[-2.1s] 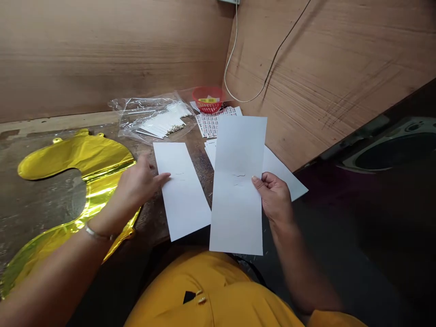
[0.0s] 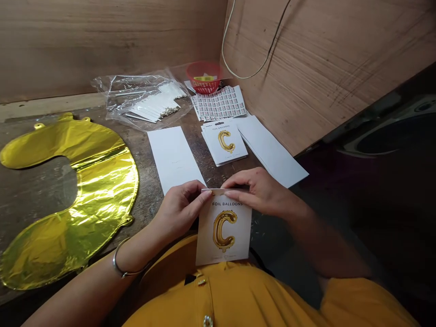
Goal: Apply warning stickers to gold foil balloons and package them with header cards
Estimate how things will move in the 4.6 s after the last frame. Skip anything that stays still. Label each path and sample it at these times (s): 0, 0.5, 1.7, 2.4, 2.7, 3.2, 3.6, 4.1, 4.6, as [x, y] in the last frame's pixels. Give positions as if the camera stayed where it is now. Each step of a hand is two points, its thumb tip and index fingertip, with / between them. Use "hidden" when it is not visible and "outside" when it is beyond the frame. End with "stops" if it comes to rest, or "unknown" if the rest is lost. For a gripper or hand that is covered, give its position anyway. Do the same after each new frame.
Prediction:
white header card with gold C: [224, 227] [238, 231] [224, 140] [220, 138] stops
white header card with gold C: [176, 170] [176, 170] [176, 170] [176, 170] [176, 177] [172, 191] [149, 188] [152, 195] [181, 229]
left hand: [213, 191]/[208, 202] [222, 200]/[218, 210] [218, 150]/[219, 138] [191, 132]/[193, 120] [181, 203]/[175, 176] [184, 218]/[182, 194] [161, 192]/[167, 178] [155, 194]/[163, 189] [160, 188]/[172, 181]
right hand: [228, 192]/[221, 191] [233, 192]/[238, 199] [230, 137]/[237, 138] [219, 158]/[214, 152] [199, 166]/[197, 161] [188, 171]/[194, 157] [183, 178]/[183, 177] [195, 185]/[186, 184] [191, 182]/[195, 186]

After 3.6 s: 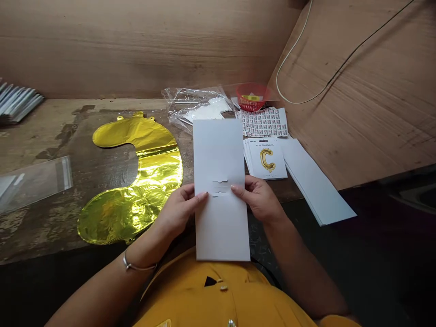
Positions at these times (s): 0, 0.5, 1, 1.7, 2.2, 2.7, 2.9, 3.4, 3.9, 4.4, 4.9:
white header card with gold C: [221, 190] [231, 197] [241, 234] [243, 230] [248, 231] [254, 228] [291, 162] [260, 157] [268, 158] stops
white header card with gold C: hidden hidden hidden hidden hidden hidden hidden hidden [304, 172] [309, 172] [278, 195]
left hand: [210, 194]/[211, 182] [211, 195]/[213, 192] [214, 190]/[221, 186] [234, 204]/[234, 207] [243, 209]/[243, 211] [244, 202]/[244, 207] [248, 190]/[247, 178] [273, 184]/[279, 178] [268, 176]/[269, 167] [272, 177]/[270, 166] [268, 192]/[259, 194]
right hand: [232, 187]/[228, 185] [245, 196]/[234, 192] [240, 192]/[239, 196] [251, 200]/[244, 200] [265, 214]/[269, 220] [270, 212]/[259, 214] [300, 158]/[298, 154] [268, 152]/[272, 149] [301, 185]/[311, 174] [325, 181]/[318, 172] [296, 197]/[291, 183]

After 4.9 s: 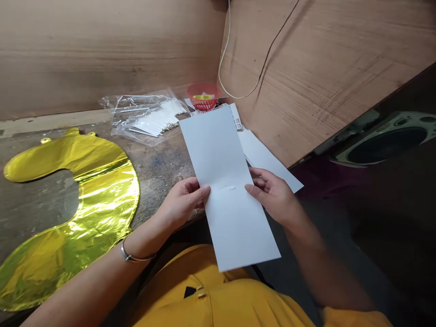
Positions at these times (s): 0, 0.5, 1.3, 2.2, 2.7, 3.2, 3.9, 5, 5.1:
white header card with gold C: [228, 188] [218, 198] [212, 222] [211, 233] [215, 235] [213, 219] [225, 150] stops
left hand: [215, 188]/[213, 191] [201, 197]/[205, 189] [201, 195]/[202, 195] [203, 206]/[199, 213] [209, 210]/[206, 217] [205, 201]/[200, 208] [219, 155]/[222, 143] [231, 165]/[221, 143] [231, 165]/[221, 143]
right hand: [242, 186]/[240, 173] [229, 189]/[223, 180] [220, 196]/[228, 199] [217, 196]/[215, 196] [221, 208]/[225, 211] [250, 216]/[254, 225] [228, 141]/[230, 147] [258, 171]/[260, 162] [262, 167]/[260, 163]

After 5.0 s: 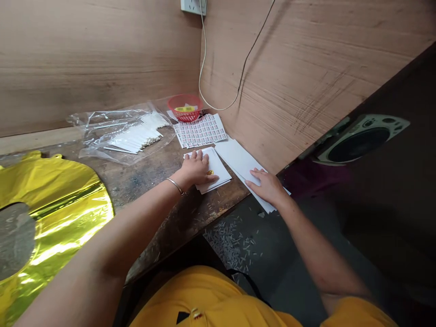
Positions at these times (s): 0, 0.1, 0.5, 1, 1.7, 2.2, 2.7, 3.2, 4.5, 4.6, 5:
white header card with gold C: [245, 169] [245, 169] [246, 170] [247, 167] [200, 220] [200, 286] [205, 275] [199, 268] [203, 265] [200, 256] [201, 223]
left hand: [218, 178]/[207, 156] [219, 178]/[207, 155] [218, 179]/[207, 156] [235, 176]/[221, 153] [190, 216]/[194, 215] [179, 228]/[178, 226] [179, 217]/[186, 206] [188, 219]/[186, 227] [201, 236]/[204, 237] [197, 232]/[201, 231] [192, 204]/[194, 201]
right hand: [247, 182]/[248, 172] [250, 178]/[248, 173] [247, 179]/[250, 172] [265, 179]/[266, 161] [216, 210]/[217, 213] [219, 222]/[217, 222] [208, 218]/[210, 221] [211, 212]/[214, 222] [241, 239]/[240, 242] [258, 246]/[252, 248] [227, 202]/[218, 208]

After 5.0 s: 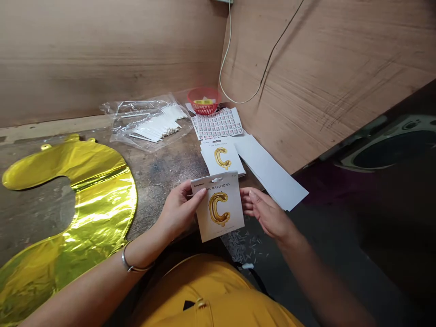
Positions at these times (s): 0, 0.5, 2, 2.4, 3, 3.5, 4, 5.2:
white header card with gold C: [219, 207] [225, 157] [222, 162] stops
white header card with gold C: hidden hidden [260, 165] [223, 167] [221, 210] [223, 252] [224, 239] [224, 245]
left hand: [209, 191]/[210, 189] [223, 164]/[223, 152] [225, 171]/[222, 156] [240, 183]/[240, 186] [213, 207]/[213, 202] [207, 209]/[204, 212] [214, 207]/[213, 207] [217, 219]/[214, 225]
right hand: [243, 192]/[232, 198] [228, 150]/[230, 150] [267, 167]/[262, 164] [237, 206]/[242, 175] [233, 197]/[226, 199] [241, 201]/[236, 200] [229, 204]/[231, 207] [240, 220]/[247, 227]

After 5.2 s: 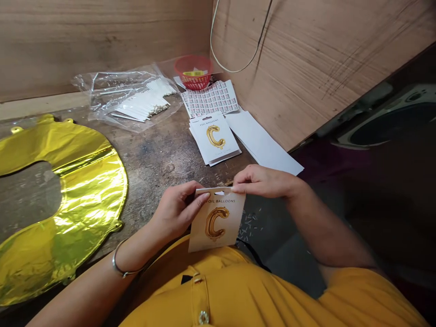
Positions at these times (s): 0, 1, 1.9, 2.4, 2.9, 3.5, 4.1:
white header card with gold C: [217, 220] [211, 210] [214, 130] [216, 134] stops
white header card with gold C: hidden hidden hidden [257, 143] [268, 142] [219, 176] [216, 210]
left hand: [210, 196]/[208, 202] [205, 191]/[202, 199] [220, 146]/[216, 130] [220, 147]/[216, 132] [233, 145]/[228, 121] [207, 177]/[207, 176] [193, 184]/[192, 182]

